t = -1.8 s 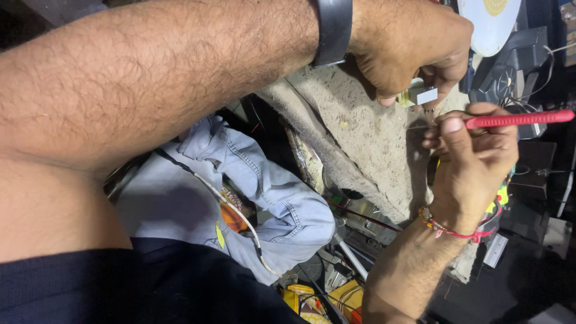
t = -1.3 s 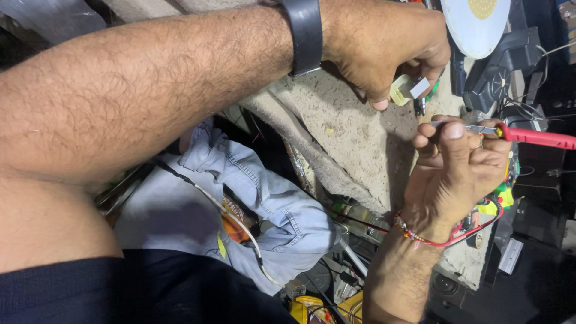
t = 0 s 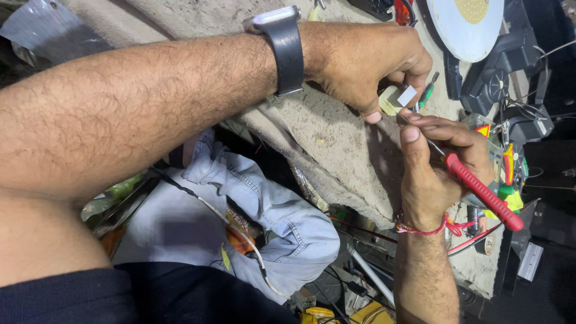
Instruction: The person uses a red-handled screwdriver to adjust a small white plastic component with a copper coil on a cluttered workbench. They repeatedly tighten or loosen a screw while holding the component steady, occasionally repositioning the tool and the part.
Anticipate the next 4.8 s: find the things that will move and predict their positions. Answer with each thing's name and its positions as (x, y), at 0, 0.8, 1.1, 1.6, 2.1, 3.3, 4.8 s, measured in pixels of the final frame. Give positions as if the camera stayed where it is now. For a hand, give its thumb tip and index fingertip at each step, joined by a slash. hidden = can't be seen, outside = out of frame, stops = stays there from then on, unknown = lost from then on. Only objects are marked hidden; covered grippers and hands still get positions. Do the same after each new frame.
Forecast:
red-handled blade tool: (463, 173) (467, 168) (472, 166) (470, 162) (467, 167) (466, 154) (415, 126)
left hand: (372, 127)/(408, 96) (369, 129)/(404, 97) (368, 129)/(406, 95) (366, 129)/(403, 98) (369, 130)/(404, 95) (364, 123)/(400, 86) (363, 119)/(403, 87)
right hand: (412, 124)/(434, 131) (413, 126)/(430, 136) (417, 129)/(433, 137) (415, 130)/(434, 132) (414, 127)/(436, 131) (414, 124)/(435, 128) (299, 305)/(301, 263)

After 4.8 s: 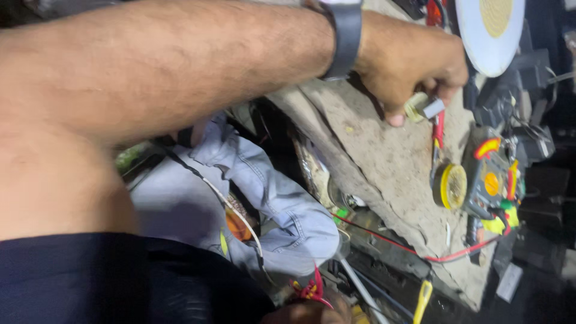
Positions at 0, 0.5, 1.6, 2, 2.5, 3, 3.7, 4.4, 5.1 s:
white plastic copper coil with metal core: (423, 107) (429, 118) (424, 122) (426, 123) (426, 126) (435, 126) (436, 122) (436, 118) (443, 116)
red-handled blade tool: (437, 137) (437, 137) (437, 137) (437, 137) (437, 137) (437, 137) (573, 142) (518, 169) (522, 184)
left hand: (392, 128)/(435, 106) (401, 134)/(439, 109) (397, 139)/(439, 116) (400, 138)/(443, 118) (398, 140)/(440, 124) (405, 142)/(446, 131) (408, 140)/(434, 124) (409, 142)/(441, 121) (417, 139)/(441, 122)
right hand: (348, 282)/(352, 244) (342, 265)/(337, 236) (466, 269)/(441, 260) (420, 292)/(388, 307) (355, 291)/(380, 293) (482, 142)/(483, 146) (573, 150)/(541, 149) (473, 151)/(505, 151) (468, 143)/(494, 154)

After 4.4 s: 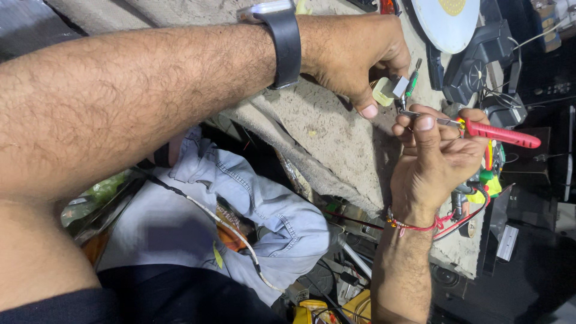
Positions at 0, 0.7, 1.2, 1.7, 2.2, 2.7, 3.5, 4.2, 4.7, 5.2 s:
red-handled blade tool: (472, 128) (473, 144) (464, 153) (466, 151) (465, 153) (458, 158) (463, 154) (476, 138) (472, 121) (473, 141)
left hand: (367, 119)/(395, 91) (374, 115)/(394, 92) (375, 113)/(391, 91) (376, 112)/(375, 88) (375, 114)/(369, 90) (375, 116)/(381, 94) (374, 117)/(366, 86) (375, 115)/(363, 82) (372, 114)/(376, 90) (373, 112)/(367, 84)
right hand: (429, 116)/(463, 110) (421, 110)/(449, 116) (417, 112)/(444, 119) (415, 113)/(439, 116) (419, 116)/(438, 118) (413, 115)/(434, 121) (413, 114)/(435, 123) (421, 110)/(436, 118) (431, 106)/(430, 113) (426, 109)/(436, 114)

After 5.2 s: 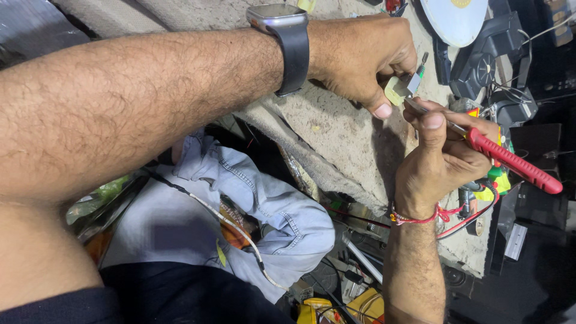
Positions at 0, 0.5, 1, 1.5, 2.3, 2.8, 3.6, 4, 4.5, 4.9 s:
red-handled blade tool: (482, 144) (472, 150) (475, 149) (477, 140) (471, 135) (479, 121) (473, 102) (478, 109) (485, 123) (486, 121)
left hand: (379, 113)/(373, 84) (381, 113)/(375, 85) (383, 117)/(366, 82) (379, 111)/(381, 91) (380, 111)/(378, 89) (380, 111)/(381, 88) (382, 113)/(405, 87) (382, 114)/(395, 93) (383, 113)/(379, 86) (389, 116)/(397, 91)
right hand: (434, 110)/(444, 115) (423, 109)/(448, 120) (419, 111)/(446, 121) (427, 106)/(449, 112) (414, 102)/(439, 108) (427, 102)/(440, 110) (435, 99)/(440, 96) (446, 103)/(445, 101) (440, 107)/(444, 112) (438, 104)/(441, 114)

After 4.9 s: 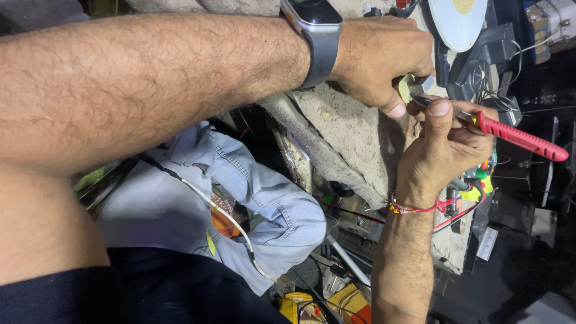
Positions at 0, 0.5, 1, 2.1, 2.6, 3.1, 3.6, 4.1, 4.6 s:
white plastic copper coil with metal core: (413, 86) (411, 91) (414, 92) (416, 97) (403, 87) (403, 101) (406, 97) (414, 99) (416, 100)
red-handled blade tool: (488, 125) (492, 132) (492, 132) (493, 125) (495, 154) (394, 192) (471, 182) (500, 148) (492, 149)
left hand: (394, 113)/(404, 88) (394, 89)/(393, 92) (393, 88)/(388, 92) (404, 110)/(405, 89) (393, 104)/(411, 90) (387, 116)/(420, 102) (397, 108)/(412, 97) (408, 108)/(424, 103) (412, 107)/(428, 107)
right hand: (444, 104)/(444, 115) (449, 108)/(453, 114) (444, 105)/(450, 115) (451, 115)/(450, 120) (451, 128)/(462, 131) (378, 161)/(386, 151) (447, 163)/(433, 157) (453, 126)/(463, 124) (441, 119)/(456, 123)

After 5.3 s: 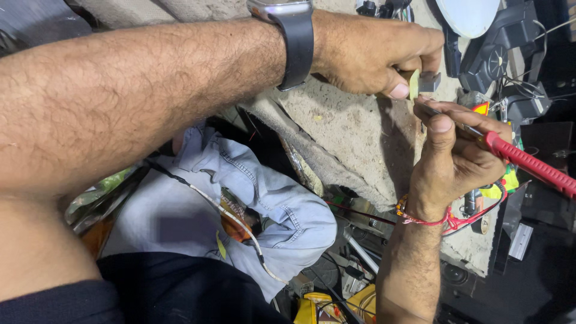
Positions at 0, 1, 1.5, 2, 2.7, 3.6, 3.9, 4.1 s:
white plastic copper coil with metal core: (418, 84) (397, 87) (396, 89) (385, 93) (386, 94) (393, 88) stops
red-handled blade tool: (500, 148) (511, 77) (501, 76) (498, 84) (475, 125) (475, 168) (455, 165) (455, 163)
left hand: (403, 96)/(428, 74) (401, 87)/(419, 89) (403, 89)/(416, 90) (399, 69)/(403, 77) (397, 68)/(395, 78) (366, 107)/(387, 81) (366, 99)/(392, 78) (366, 98)/(395, 74)
right hand: (441, 112)/(460, 111) (448, 86)/(462, 79) (431, 81)/(453, 75) (443, 102)/(453, 97) (436, 124)/(439, 123) (445, 129)/(459, 134) (422, 119)/(433, 124) (423, 115)/(434, 121)

